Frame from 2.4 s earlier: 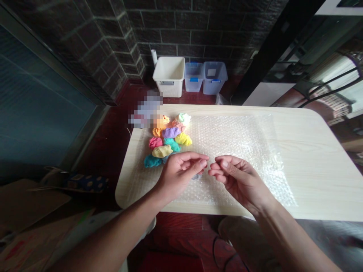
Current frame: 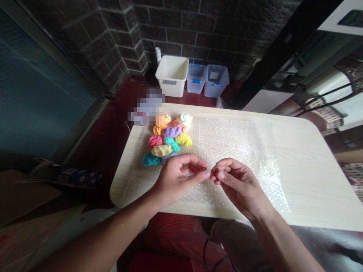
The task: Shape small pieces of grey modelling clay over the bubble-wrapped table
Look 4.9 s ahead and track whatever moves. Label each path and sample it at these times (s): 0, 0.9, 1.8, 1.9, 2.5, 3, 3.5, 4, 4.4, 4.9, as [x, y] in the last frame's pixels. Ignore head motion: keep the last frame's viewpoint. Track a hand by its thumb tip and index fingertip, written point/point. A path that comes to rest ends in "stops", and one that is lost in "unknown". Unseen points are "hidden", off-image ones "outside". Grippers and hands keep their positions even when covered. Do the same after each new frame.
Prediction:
right hand: [218, 173]/[218, 168] [212, 178]/[212, 173] stops

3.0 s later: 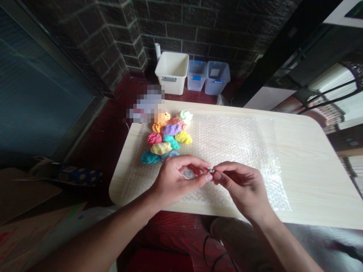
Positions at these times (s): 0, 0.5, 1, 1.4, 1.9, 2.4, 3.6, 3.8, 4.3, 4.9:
grey clay lump: [188, 174] [188, 174] [188, 174] [188, 174] [188, 174] [188, 174] [188, 174] [188, 174] [188, 174] [196, 174]
small segmented grey clay piece: [212, 171] [212, 170] [212, 170] [211, 171] [211, 170] [211, 172] [211, 171] [211, 170] [216, 164] [217, 163]
left hand: [212, 177]/[212, 168] [211, 173]/[212, 170] [209, 173]/[211, 170] [210, 176]/[210, 169] [209, 174]/[209, 171] [210, 175]/[210, 172] [211, 175]/[210, 174] [209, 174]/[209, 171] [201, 168]/[204, 160] [194, 180]/[197, 177]
right hand: [214, 176]/[215, 171] [215, 175]/[215, 170] [214, 176]/[214, 168] [214, 176]/[215, 172] [213, 177]/[214, 171] [212, 178]/[212, 174] [212, 179]/[212, 173] [212, 177]/[211, 172] [220, 167]/[218, 167] [221, 166]/[219, 166]

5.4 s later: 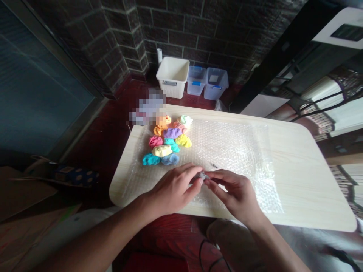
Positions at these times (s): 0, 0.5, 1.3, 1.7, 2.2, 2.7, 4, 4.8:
grey clay lump: [202, 176] [197, 183] [199, 191] [200, 189] [198, 187] [199, 189] [199, 181] [197, 178]
left hand: [202, 179]/[207, 174] [203, 189]/[205, 185] [208, 200]/[209, 181] [207, 196]/[208, 179] [206, 193]/[207, 179] [206, 195]/[208, 179] [202, 186]/[206, 182] [200, 184]/[204, 182]
right hand: [207, 183]/[202, 175] [206, 190]/[202, 186] [208, 194]/[203, 190] [207, 194]/[204, 187] [206, 192]/[204, 193] [205, 190]/[204, 193] [213, 183]/[214, 180] [216, 175]/[217, 180]

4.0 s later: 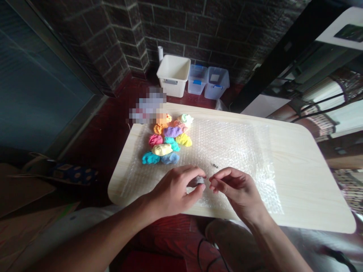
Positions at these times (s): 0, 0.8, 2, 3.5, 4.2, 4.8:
left hand: [202, 186]/[206, 182] [200, 183]/[204, 181] [193, 178]/[199, 178] [199, 182]/[202, 181] stops
right hand: [213, 183]/[215, 180] [217, 174]/[217, 180] [221, 173]/[218, 170] [226, 181]/[219, 179] [239, 176]/[233, 175] [233, 161]/[233, 163]

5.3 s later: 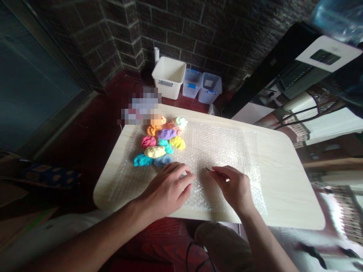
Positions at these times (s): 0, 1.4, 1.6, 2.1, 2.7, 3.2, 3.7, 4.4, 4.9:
small segmented grey clay piece: [208, 169] [196, 176] [194, 175] [193, 174] hidden hidden hidden hidden hidden
left hand: [190, 184]/[195, 184] [199, 179]/[201, 174] [199, 180]/[200, 174] [199, 177]/[198, 174] [199, 176]/[200, 172] [199, 176]/[199, 173] stops
right hand: [212, 172]/[211, 171] [210, 178]/[209, 173] [210, 177]/[210, 177] [209, 178]/[209, 178] [210, 175]/[210, 179] [210, 174]/[207, 172] [213, 183]/[213, 175] [224, 186]/[224, 189] [227, 186]/[225, 186]

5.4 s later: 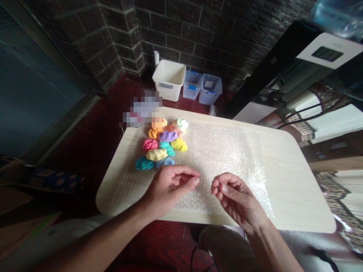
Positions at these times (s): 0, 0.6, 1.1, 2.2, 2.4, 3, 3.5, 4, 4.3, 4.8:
tiny grey clay ball: hidden hidden hidden hidden [232, 191] hidden hidden hidden [205, 187] [204, 189]
left hand: [202, 181]/[202, 178] [201, 180]/[201, 177] [200, 179]/[201, 175] [200, 181]/[201, 177] [200, 180]/[201, 177] [201, 182]/[201, 178] [201, 186]/[202, 180] [201, 188]/[203, 184] [201, 188]/[204, 185] [202, 191]/[205, 188]
right hand: [221, 186]/[219, 182] [226, 192]/[227, 195] [223, 190]/[219, 183] [234, 177]/[225, 192] [238, 190]/[230, 196] [218, 194]/[217, 189] [213, 184]/[213, 188] [212, 187]/[212, 188] [208, 193]/[209, 186] [208, 191]/[208, 189]

